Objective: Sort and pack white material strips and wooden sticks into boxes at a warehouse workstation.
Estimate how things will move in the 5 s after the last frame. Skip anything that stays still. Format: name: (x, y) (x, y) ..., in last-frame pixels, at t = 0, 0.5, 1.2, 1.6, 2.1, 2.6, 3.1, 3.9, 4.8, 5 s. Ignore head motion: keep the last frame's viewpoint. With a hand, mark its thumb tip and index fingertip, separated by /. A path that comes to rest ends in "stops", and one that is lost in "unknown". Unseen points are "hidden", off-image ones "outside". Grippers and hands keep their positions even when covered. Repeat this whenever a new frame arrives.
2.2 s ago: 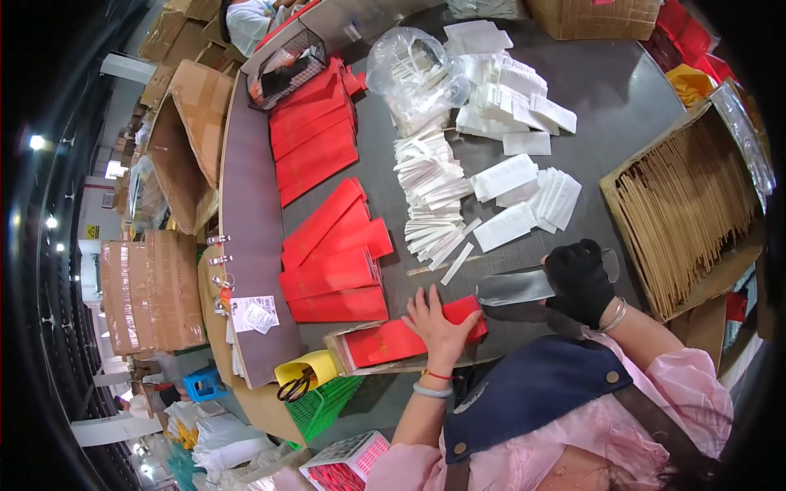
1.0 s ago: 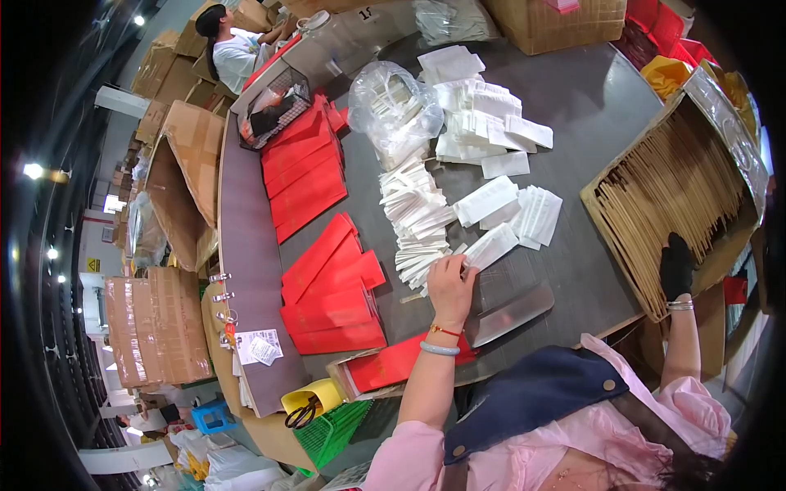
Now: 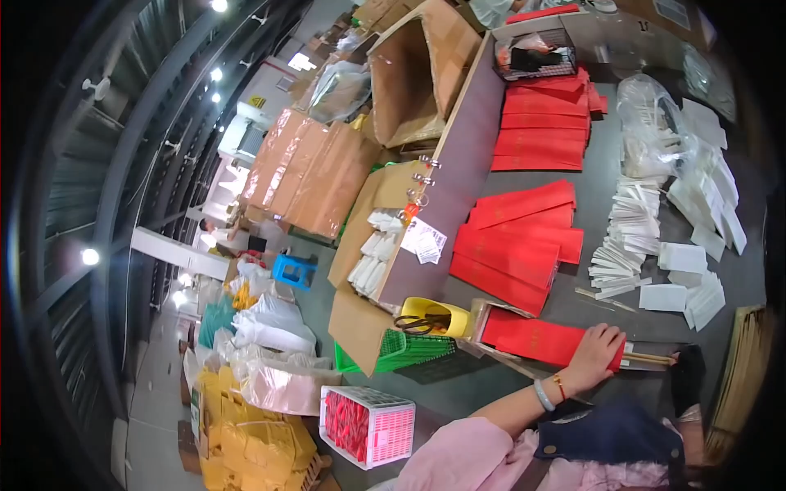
metal guide scoop: (647, 356) (639, 349) (666, 351) (664, 357) (631, 358) (641, 358) (641, 358) (641, 358) (668, 355) (658, 359)
red paper sleeve: (553, 341) (550, 328) (504, 286) (504, 286) (504, 286) (504, 286) (504, 286) (504, 286) (504, 286) hidden
white napkin packet: (663, 297) (663, 297) (663, 297) (663, 297) (663, 297) (663, 297) (660, 296) (644, 355) hidden hidden
left hand: (611, 372)/(624, 332) (613, 350)/(616, 348) (582, 371)/(607, 345) (595, 354)/(580, 317) (600, 334)/(592, 303) (615, 308)/(614, 303) (639, 306)/(637, 293) (613, 361)/(629, 344) (610, 367)/(631, 339) (594, 361)/(610, 352)
right hand: (663, 359)/(668, 355) (653, 367)/(663, 341) (663, 369)/(676, 352) (647, 380)/(668, 349) (612, 374)/(627, 337) unknown

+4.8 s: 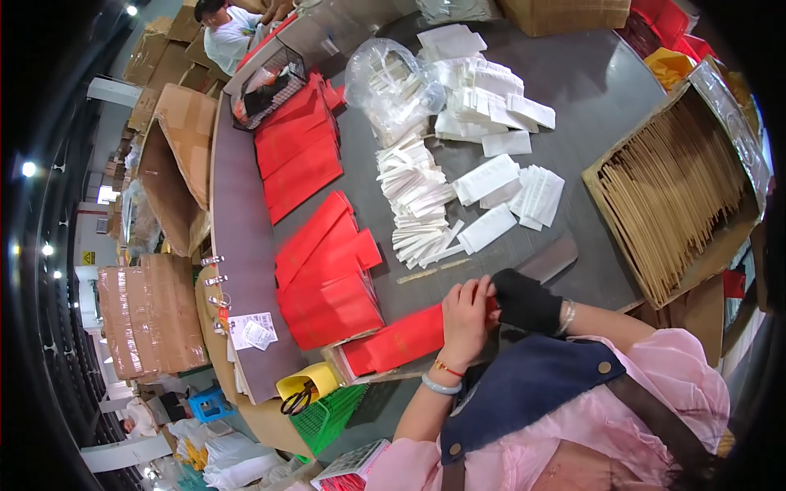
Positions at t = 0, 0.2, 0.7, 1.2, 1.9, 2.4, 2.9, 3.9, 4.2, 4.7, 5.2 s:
metal guide scoop: (534, 273) (527, 283) (527, 286) (498, 299) (498, 299) (498, 299) (498, 299) (507, 273) (537, 242) (531, 276) (500, 299)
red paper sleeve: (411, 336) (407, 333) (331, 327) (331, 327) (331, 327) (331, 327) (331, 327) (331, 327) hidden hidden hidden
red paper sleeve: hidden hidden (400, 342) (399, 345) (399, 345) (399, 345) (404, 340) (398, 330) (336, 329) stops
white napkin packet: (486, 228) (486, 228) (486, 228) (486, 228) (479, 229) (494, 226) (496, 298) hidden hidden hidden hidden
left hand: (490, 314)/(489, 282) (467, 324)/(476, 307) (464, 316)/(420, 295) (429, 264)/(424, 257) (470, 247)/(460, 240) (483, 240)/(475, 231) (482, 312)/(471, 287) (486, 293)/(484, 294) (451, 290)/(431, 270) (468, 312)/(426, 293) (450, 252)/(439, 245)
right hand: (499, 312)/(497, 289) (530, 307)/(526, 270) (528, 309)/(527, 269) (568, 257)/(572, 237) (658, 236)/(660, 227) unknown

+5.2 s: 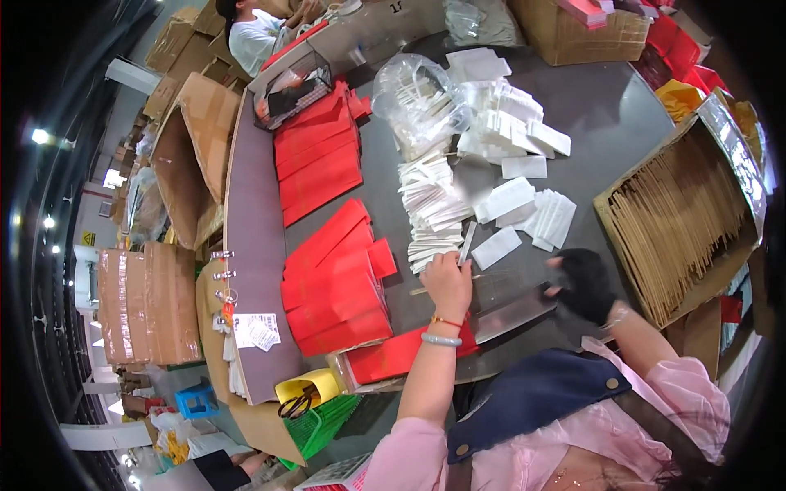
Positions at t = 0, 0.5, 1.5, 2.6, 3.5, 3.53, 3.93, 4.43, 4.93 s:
metal guide scoop: (508, 317) (508, 317) (508, 317) (538, 307) (515, 309) stops
red paper sleeve: (409, 352) (409, 352) (417, 348) (347, 331) stops
pair of wooden chopsticks: hidden hidden hidden hidden hidden hidden hidden (677, 199) (511, 301)
white napkin packet: (496, 248) (501, 244) (503, 317) hidden hidden hidden hidden hidden hidden
white napkin packet: hidden hidden hidden hidden (512, 264) (512, 264) (509, 259) (504, 311) (504, 313)
left hand: (469, 264)/(458, 256) (489, 258)/(479, 245) (493, 340)/(484, 304) (476, 328)/(434, 304) (469, 280)/(465, 279) (480, 279)/(475, 277) (496, 279)/(493, 270) (487, 325)/(480, 307) (473, 348)/(465, 316)
right hand: (557, 297)/(559, 266) (671, 266)/(674, 261) (543, 299)/(539, 293) (534, 328)/(531, 290) (602, 255)/(604, 237) (625, 252)/(629, 239) (663, 270)/(667, 265) (678, 249)/(678, 244) (564, 297)/(556, 284)

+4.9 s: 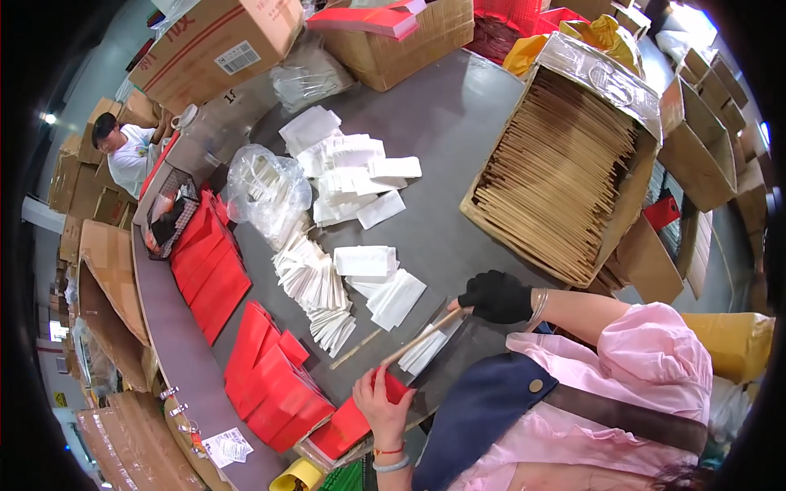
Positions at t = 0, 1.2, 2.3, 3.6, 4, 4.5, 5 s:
metal guide scoop: (430, 341) (448, 323) (433, 343) stops
red paper sleeve: (356, 417) (298, 422) hidden hidden hidden hidden hidden
red paper sleeve: hidden (347, 415) (377, 407) stops
thin white toothpick packet: hidden hidden hidden (350, 327) (359, 349) (363, 350) (368, 347)
left hand: (411, 391)/(387, 369) (401, 373)/(356, 367) (324, 349)/(322, 348) (342, 343)/(339, 326) (353, 366)/(349, 353) (358, 366)/(351, 355) (364, 361)/(361, 352)
right hand: (470, 310)/(458, 302) (458, 340)/(441, 309) (587, 257)/(589, 252) (653, 278)/(654, 279) (566, 147)/(570, 123) (578, 116)/(585, 106) (534, 191)/(546, 157)

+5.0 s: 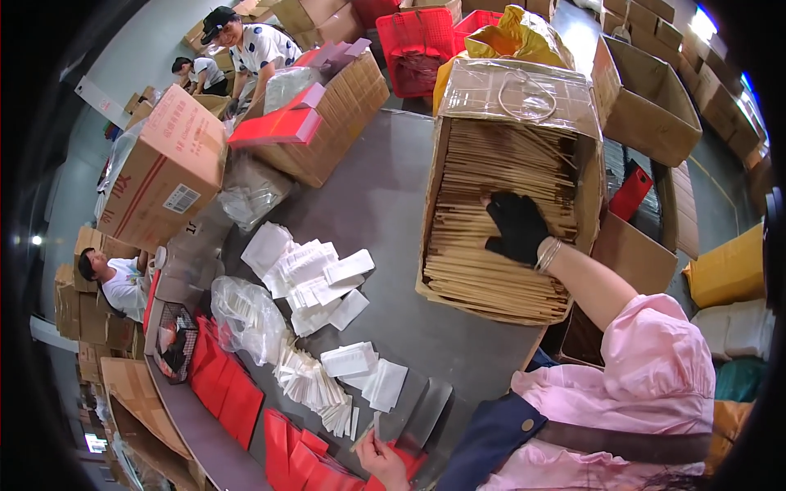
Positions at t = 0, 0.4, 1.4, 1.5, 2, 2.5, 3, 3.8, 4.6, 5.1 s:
metal guide scoop: (424, 417) (424, 417) (424, 417) (424, 417) (424, 417) (424, 417) (424, 417) (424, 417) (431, 401) (430, 412)
red paper sleeve: (393, 473) (393, 473) (393, 473) (393, 473) (393, 473) (393, 473) (386, 484) (391, 478) outside outside
pair of wooden chopsticks: hidden hidden hidden hidden hidden hidden (441, 358) (436, 398) hidden hidden
white napkin packet: hidden hidden (390, 387) (390, 387) (388, 380) (384, 381) (429, 410) (427, 421) hidden hidden
left hand: (377, 440)/(373, 432) (383, 439)/(378, 430) (385, 440)/(382, 432) (381, 443)/(378, 435) (391, 397)/(380, 393) (394, 397)/(381, 396) (426, 429)/(409, 420) (438, 437)/(404, 424) (410, 439)/(369, 444) (413, 436)/(375, 437)
right hand: (486, 241)/(489, 201) (478, 279)/(481, 234) (504, 229)/(501, 198) (502, 249)/(494, 217) (537, 259)/(527, 231) (534, 250)/(533, 246) (476, 340)/(468, 335) (451, 375)/(442, 369) (453, 403)/(429, 380) (443, 435)/(419, 415)

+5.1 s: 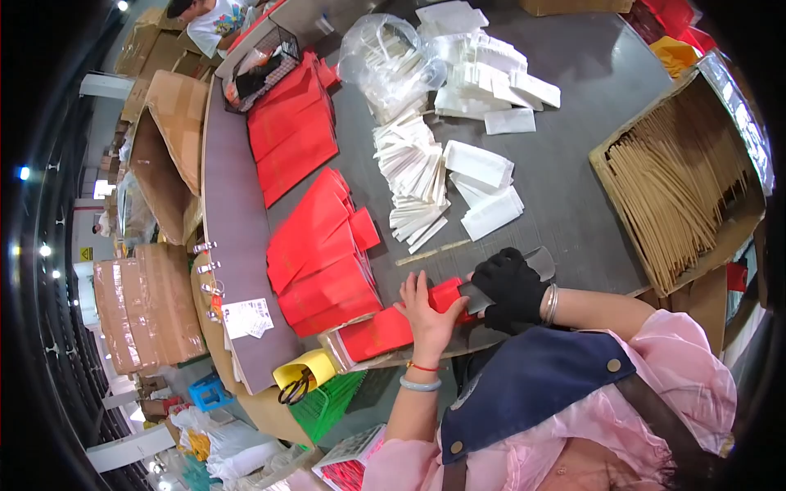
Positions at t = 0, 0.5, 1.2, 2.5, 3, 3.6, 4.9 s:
metal guide scoop: (504, 281) (498, 285) (498, 285) (516, 271) (529, 267) (501, 284) (501, 284)
red paper sleeve: (403, 324) (404, 335) (404, 335) (411, 326) (333, 319) stops
white napkin packet: hidden hidden hidden (488, 215) (488, 215) (483, 219) (508, 265)
left hand: (459, 296)/(420, 272) (420, 248)/(417, 249) (477, 239)/(463, 226) (472, 308)/(477, 288) (463, 301)/(416, 280) (417, 246)/(413, 242) (487, 283)/(476, 277)
right hand: (491, 314)/(483, 278) (686, 213)/(692, 196) (682, 201)/(680, 190) (518, 294)/(510, 256) (537, 287)/(534, 248) (501, 241)/(488, 209) (689, 209)/(693, 195)

